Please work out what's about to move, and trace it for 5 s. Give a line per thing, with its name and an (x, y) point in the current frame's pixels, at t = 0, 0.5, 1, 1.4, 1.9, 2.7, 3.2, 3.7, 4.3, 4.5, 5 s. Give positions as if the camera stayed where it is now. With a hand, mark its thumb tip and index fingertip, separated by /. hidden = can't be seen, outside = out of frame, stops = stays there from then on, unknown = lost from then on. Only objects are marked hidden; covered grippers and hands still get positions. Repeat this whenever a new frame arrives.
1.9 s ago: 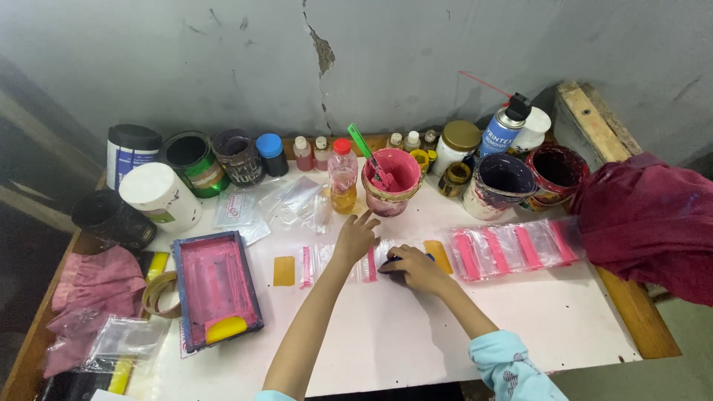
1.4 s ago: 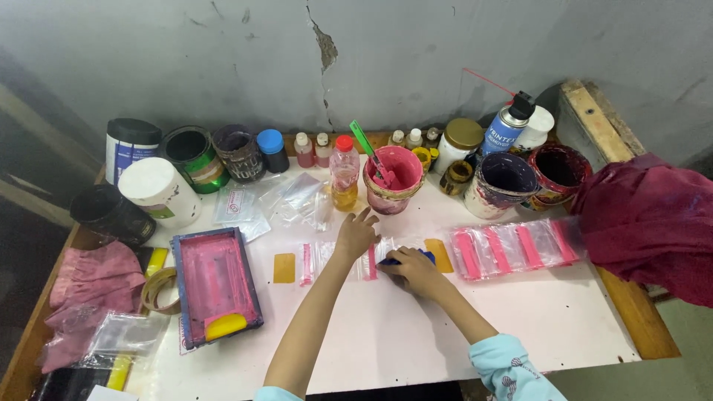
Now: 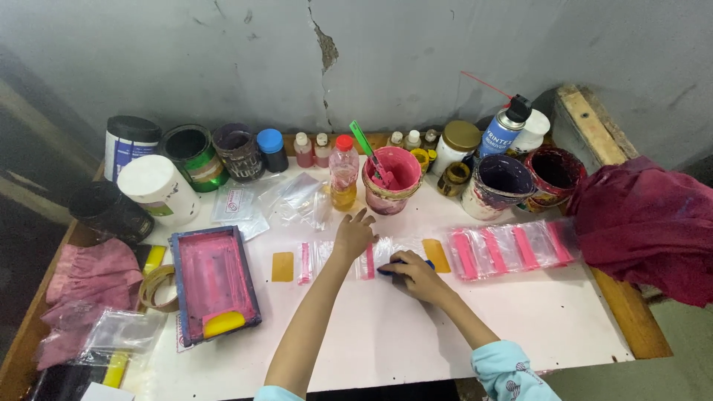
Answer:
blue cloth: (401, 268) (420, 278) (386, 229) (376, 221) (374, 222) (375, 221) (377, 213) (381, 212) (387, 307) (364, 324) (359, 333)
left hand: (375, 236)/(371, 236) (359, 234)/(370, 221) (416, 305)/(403, 275) (375, 292)/(360, 268) (372, 289)/(361, 268) (369, 287)/(360, 268) (368, 288)/(360, 268) (368, 288)/(360, 268) (339, 280)/(345, 254) (348, 273)/(359, 250) (347, 277)/(361, 248)
right hand: (391, 277)/(381, 270) (409, 265)/(395, 264) (384, 238)/(364, 236) (363, 246)/(353, 252) (367, 243)/(358, 249) (366, 247)/(355, 253) (361, 239)/(362, 243) (357, 236)/(364, 234) (374, 271)/(370, 263) (364, 285)/(358, 273) (359, 290)/(357, 287)

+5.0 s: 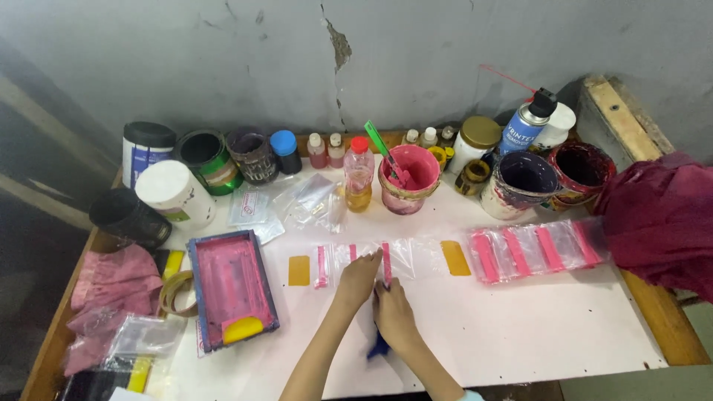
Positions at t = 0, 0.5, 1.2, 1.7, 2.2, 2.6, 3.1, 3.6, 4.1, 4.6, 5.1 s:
blue cloth: (379, 338) (373, 331) (377, 334) (416, 336) (417, 334) (420, 328) (417, 333) (401, 341) (405, 263) (361, 219) (365, 290)
left hand: (365, 279)/(378, 250) (370, 275)/(378, 251) (367, 278)/(376, 249) (357, 278)/(376, 248) (356, 276)/(377, 248) (357, 275)/(376, 248) (356, 274)/(375, 248) (355, 263)/(374, 238) (332, 310)/(343, 275) (344, 321)/(347, 284) (309, 259)/(326, 243)
right hand: (379, 294)/(376, 291) (378, 288)/(374, 271) (376, 286)/(373, 279) (399, 306)/(390, 291) (400, 300)/(400, 295) (405, 298)/(397, 290) (396, 290)/(398, 294) (359, 320)/(361, 324) (390, 269)/(368, 260) (345, 245)/(337, 247) (337, 273)/(330, 273)

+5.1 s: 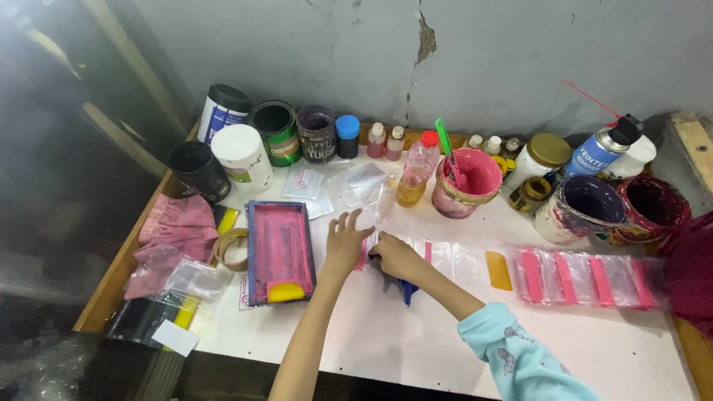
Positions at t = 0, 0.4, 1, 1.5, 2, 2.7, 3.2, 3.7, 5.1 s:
blue cloth: (402, 284) (401, 289) (403, 293) (403, 295) (402, 303) (404, 293) (402, 294) (401, 287) (445, 224)
left hand: (352, 243)/(372, 231) (373, 236)/(372, 232) (368, 234)/(374, 235) (364, 234)/(372, 233) (364, 238)/(374, 232) (362, 237)/(373, 233) (363, 237)/(372, 233) (363, 237)/(372, 233) (405, 301)/(409, 274)
right hand: (378, 261)/(371, 260) (381, 266)/(373, 260) (381, 267)/(374, 262) (381, 271)/(373, 268) (382, 276)/(375, 276) (375, 270)/(369, 265) (377, 273)/(370, 272) (378, 266)/(369, 268) (426, 233)/(419, 234)

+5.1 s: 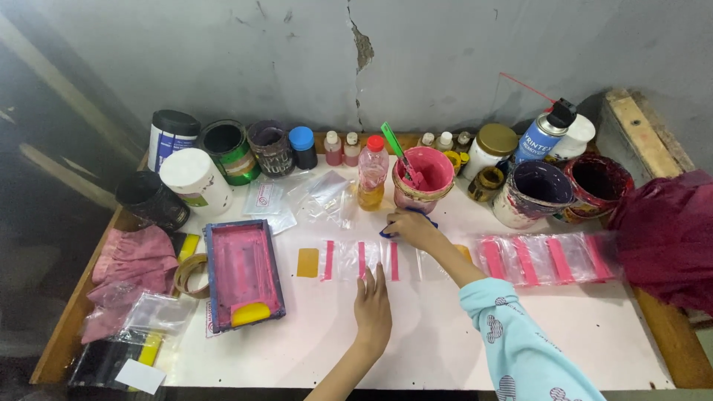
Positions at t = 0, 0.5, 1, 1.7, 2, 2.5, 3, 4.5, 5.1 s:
blue cloth: (410, 223) (437, 219) (442, 238) (395, 330) (381, 335) (326, 337) (306, 345) (298, 333) (298, 333)
screen printing frame with pink mesh: (244, 274) (244, 274) (244, 274) (244, 274) (244, 274) (245, 270) (250, 266) (430, 268) (431, 266)
yellow squeegee: (250, 313) (250, 313) (250, 313) (250, 313) (250, 313) (250, 313) (253, 308) (437, 308) (437, 305)
left hand: (380, 303)/(380, 277) (382, 303)/(378, 280) (384, 304)/(392, 273) (397, 325)/(386, 302) (367, 323)/(359, 305) (224, 306)/(205, 300) (222, 303)/(221, 306) (408, 290)/(407, 291) (408, 288)/(405, 287)
right hand: (393, 233)/(386, 235) (414, 235)/(400, 236) (428, 243)/(412, 240) (396, 323)/(397, 304) (386, 322)/(388, 310) (332, 341)/(328, 324) (317, 361)/(311, 336) (474, 292)/(474, 271) (471, 288)/(471, 267)

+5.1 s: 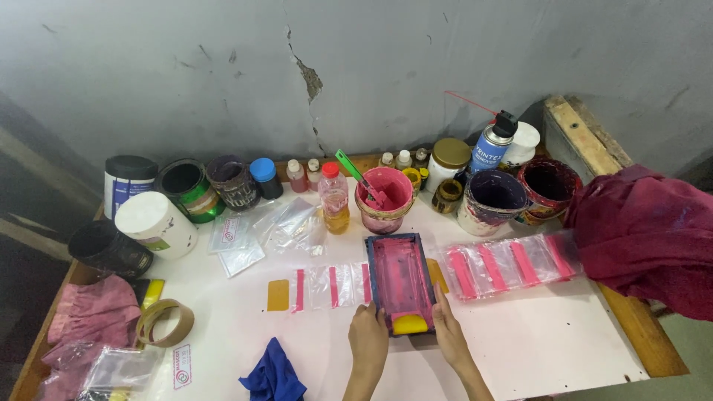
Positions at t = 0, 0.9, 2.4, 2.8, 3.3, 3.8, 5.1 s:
yellow squeegee: (409, 324) (409, 323) (403, 317) (400, 258) (400, 258) (412, 298) (399, 261)
left hand: (379, 310)/(377, 309) (380, 310)/(377, 307) (380, 332)/(380, 258) (375, 319)/(379, 255) (371, 313)/(379, 255) (379, 322)/(378, 256) (362, 287)/(382, 252)
right hand: (437, 304)/(438, 281) (432, 301)/(436, 280) (412, 322)/(404, 316) (405, 260)/(403, 259) (406, 262)/(403, 255) (423, 308)/(416, 292) (410, 263)/(400, 258)

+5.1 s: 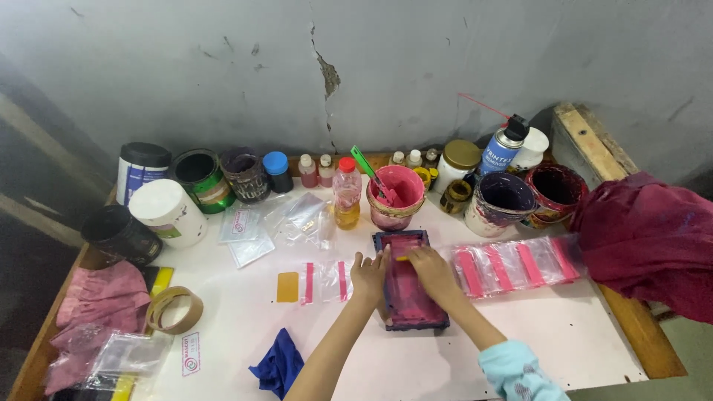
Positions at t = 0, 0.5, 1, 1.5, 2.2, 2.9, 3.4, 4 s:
yellow squeegee: (404, 257) (406, 258) (408, 270) (403, 294) (417, 268) (402, 248) (400, 266) (402, 259)
left hand: (372, 278)/(392, 246) (372, 281)/(394, 244) (372, 282)/(391, 247) (370, 289)/(391, 248) (371, 283)/(392, 249) (370, 282)/(391, 252) (381, 319)/(386, 251) (369, 282)/(392, 252)
right hand: (415, 260)/(405, 254) (417, 261)/(405, 252) (421, 272)/(410, 270) (415, 291)/(401, 288) (426, 265)/(413, 270) (410, 250)/(402, 248) (410, 273)/(400, 262) (415, 262)/(400, 256)

